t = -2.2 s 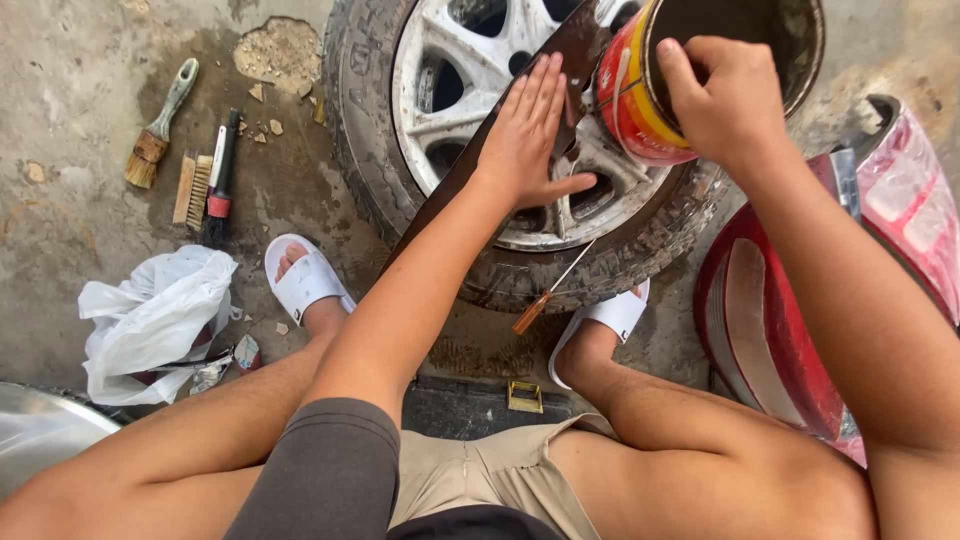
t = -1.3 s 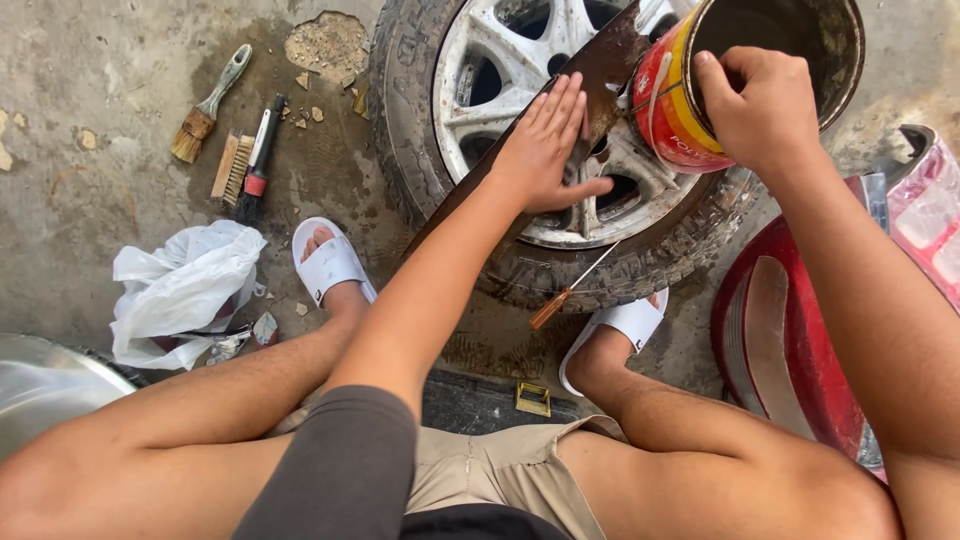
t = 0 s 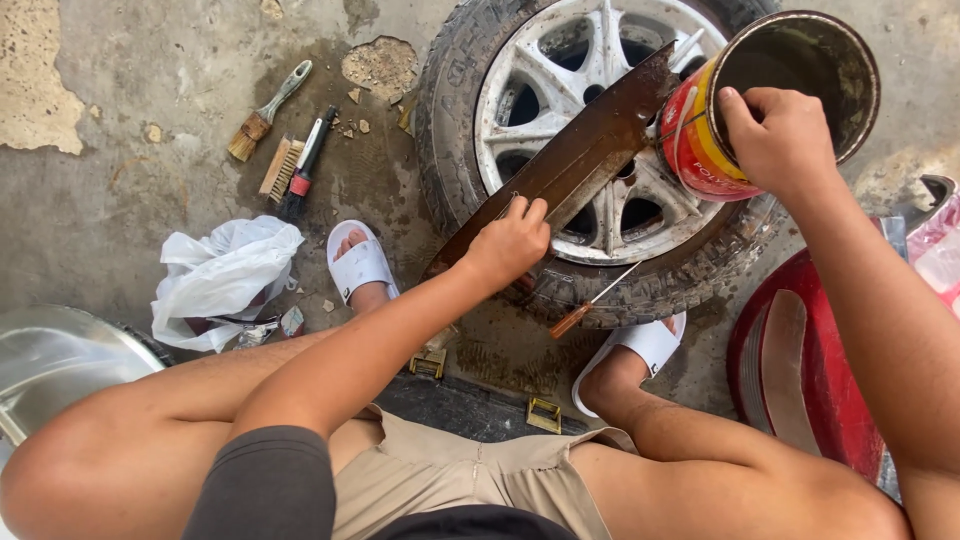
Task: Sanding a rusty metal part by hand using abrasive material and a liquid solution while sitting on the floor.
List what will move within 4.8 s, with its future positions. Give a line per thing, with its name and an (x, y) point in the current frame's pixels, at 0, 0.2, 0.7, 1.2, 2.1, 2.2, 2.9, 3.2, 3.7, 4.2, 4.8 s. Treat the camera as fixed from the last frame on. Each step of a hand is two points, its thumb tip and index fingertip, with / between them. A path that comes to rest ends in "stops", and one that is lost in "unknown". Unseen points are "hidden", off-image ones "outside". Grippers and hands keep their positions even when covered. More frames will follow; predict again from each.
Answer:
small folded piece of sandpaper: (523, 225) (530, 231) (529, 227) (523, 230) (531, 215) (512, 233) (567, 184) (571, 169) (553, 185) (628, 127) (635, 114)
left hand: (526, 229)/(528, 229) (531, 231)/(535, 229) (519, 261)/(542, 222) (517, 275)/(536, 226) (553, 273)/(548, 190) (533, 294)/(530, 211) (589, 234)/(583, 159) (603, 213)/(587, 141) (578, 233)/(569, 162) (650, 182)/(642, 104) (659, 168)/(651, 92)

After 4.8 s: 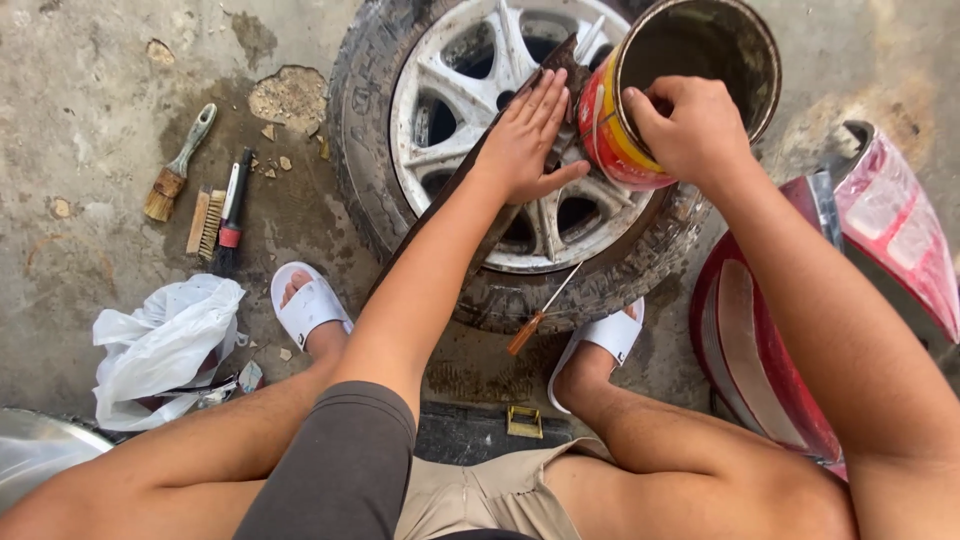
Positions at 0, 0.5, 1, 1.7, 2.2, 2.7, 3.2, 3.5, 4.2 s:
small folded piece of sandpaper: (552, 114) (482, 217) (488, 194) (517, 167) (508, 174) (458, 246) (515, 170) (461, 249) (470, 229)
left hand: (586, 165)/(564, 88) (517, 268)/(495, 193) (529, 243)/(506, 165) (552, 224)/(532, 138) (544, 237)/(526, 144) (484, 310)/(474, 227) (553, 220)/(530, 140) (492, 306)/(475, 227) (500, 287)/(487, 205)
right hand: (636, 94)/(652, 108) (639, 61)/(630, 128) (641, 86)/(648, 106) (629, 104)/(641, 127) (630, 100)/(644, 120) (627, 110)/(641, 140) (632, 112)/(642, 125) (633, 118)/(648, 146) (621, 111)/(647, 139)

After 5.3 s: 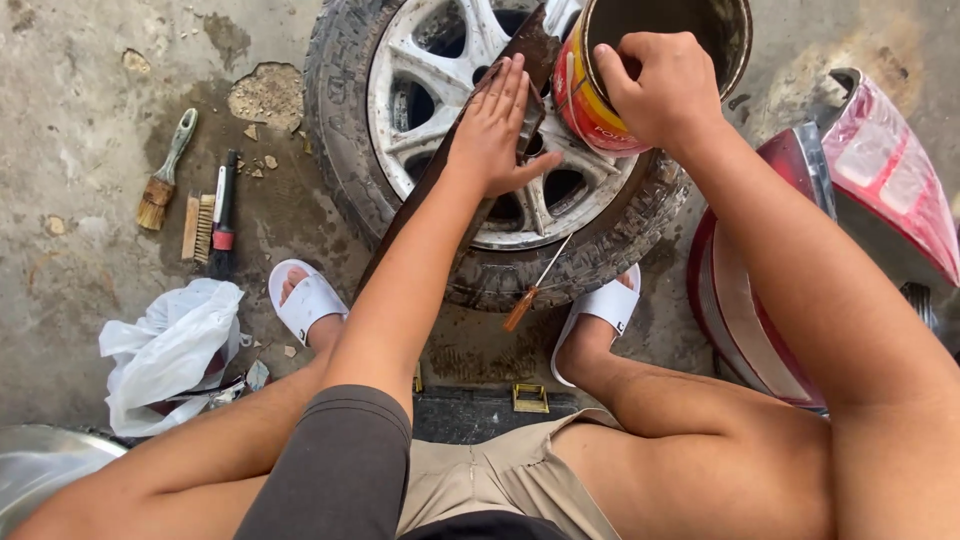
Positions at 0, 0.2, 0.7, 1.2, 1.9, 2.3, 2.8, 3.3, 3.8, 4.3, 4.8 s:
small folded piece of sandpaper: (513, 105) (480, 180) (498, 133) (466, 188) (445, 221) (493, 148) (482, 162) (499, 165) (500, 146) (495, 163) (504, 152)
left hand: (559, 154)/(523, 72) (517, 232)/(495, 151) (545, 185)/(510, 104) (500, 242)/(479, 162) (479, 280)/(459, 200) (541, 204)/(509, 121) (522, 218)/(500, 138) (541, 228)/(523, 153) (548, 209)/(517, 127) (541, 224)/(512, 144) (550, 218)/(522, 137)

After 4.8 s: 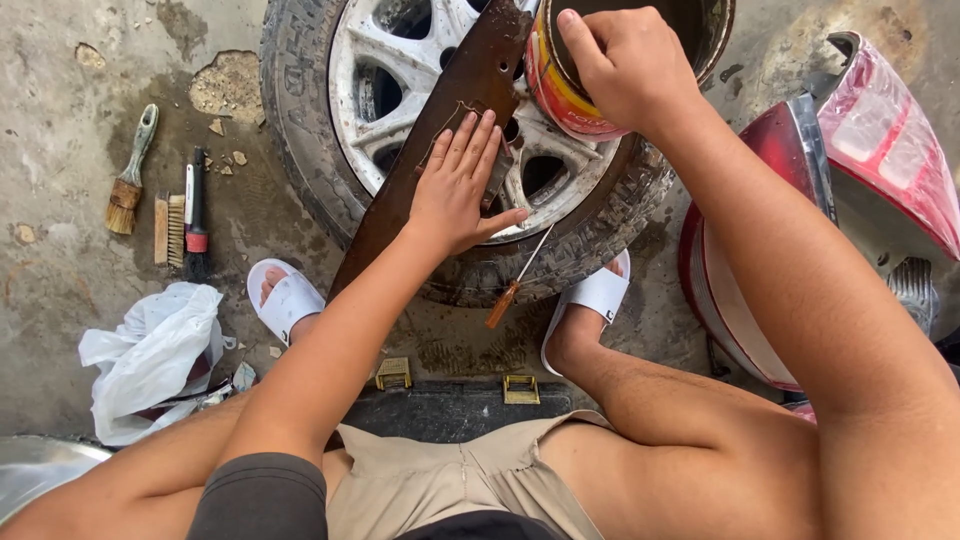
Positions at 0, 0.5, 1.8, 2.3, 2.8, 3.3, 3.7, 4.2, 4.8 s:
small folded piece of sandpaper: (474, 144) (465, 154) (469, 98) (474, 122) (476, 111) (444, 201) (400, 270) (452, 199) (456, 214)
left hand: (525, 212)/(493, 127) (520, 218)/(480, 134) (531, 155)/(484, 67) (533, 206)/(504, 108) (534, 187)/(493, 89) (484, 270)/(466, 177) (434, 341)/(425, 258) (498, 247)/(464, 166) (509, 270)/(473, 185)
right hand: (571, 18)/(579, 45) (588, 11)/(585, 73) (574, 34)/(600, 73) (574, 40)/(598, 73) (571, 45)/(595, 71) (572, 47)/(599, 87) (572, 51)/(594, 74) (593, 32)/(615, 62) (594, 31)/(619, 60)

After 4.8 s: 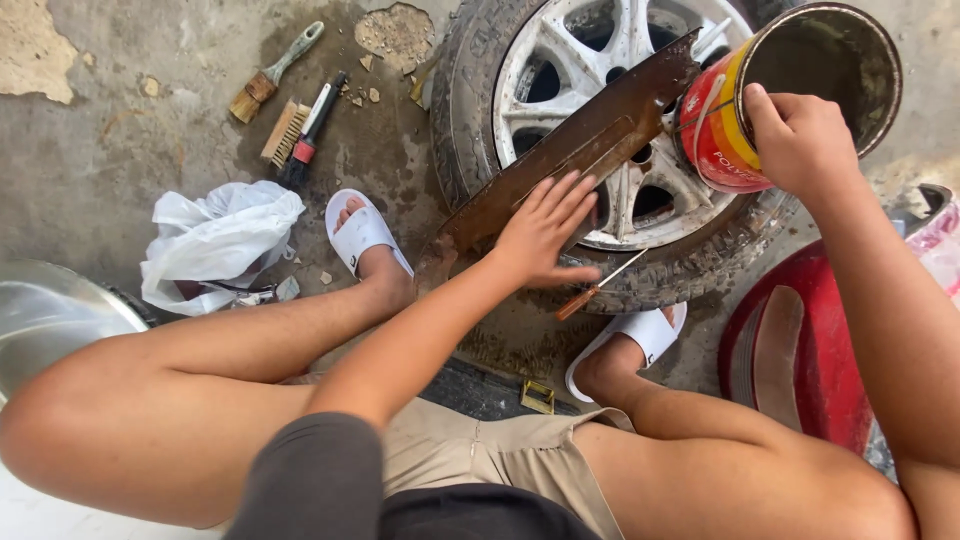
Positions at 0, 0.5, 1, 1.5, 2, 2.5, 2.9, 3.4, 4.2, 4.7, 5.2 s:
small folded piece of sandpaper: (567, 210) (502, 243) (538, 202) (531, 195) (510, 217) (542, 193) (588, 143) (548, 173) (585, 145) (554, 167) (580, 150)
left hand: (597, 275)/(591, 191) (528, 301)/(526, 222) (563, 259)/(558, 179) (560, 253)/(546, 171) (530, 281)/(525, 197) (566, 255)/(559, 172) (614, 205)/(603, 122) (573, 236)/(557, 153) (609, 211)/(596, 124) (575, 230)/(565, 147) (600, 209)/(592, 127)

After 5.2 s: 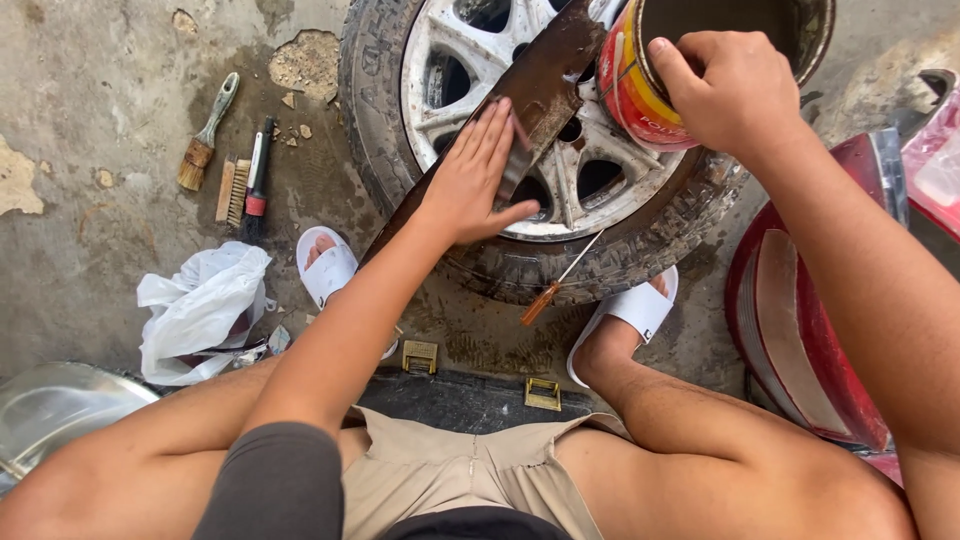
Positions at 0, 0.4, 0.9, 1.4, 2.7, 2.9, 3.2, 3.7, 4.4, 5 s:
small folded piece of sandpaper: (501, 144) (523, 114) (491, 154) (468, 182) (477, 197) (457, 217) (518, 130) (498, 161) (439, 228) (479, 183)
left hand: (537, 202)/(510, 114) (566, 171)/(531, 84) (534, 210)/(498, 125) (506, 246)/(478, 157) (515, 258)/(492, 169) (488, 284)/(472, 193) (558, 191)/(536, 111) (537, 226)/(514, 140) (472, 284)/(452, 204) (518, 244)/(491, 161)
right hand: (668, 49)/(682, 65) (660, 52)/(678, 76) (663, 58)/(678, 76) (667, 54)/(682, 70) (661, 51)/(680, 85) (666, 48)/(682, 60) (672, 46)/(692, 66) (669, 41)/(695, 82) outside/(670, 27) outside/(676, 42)

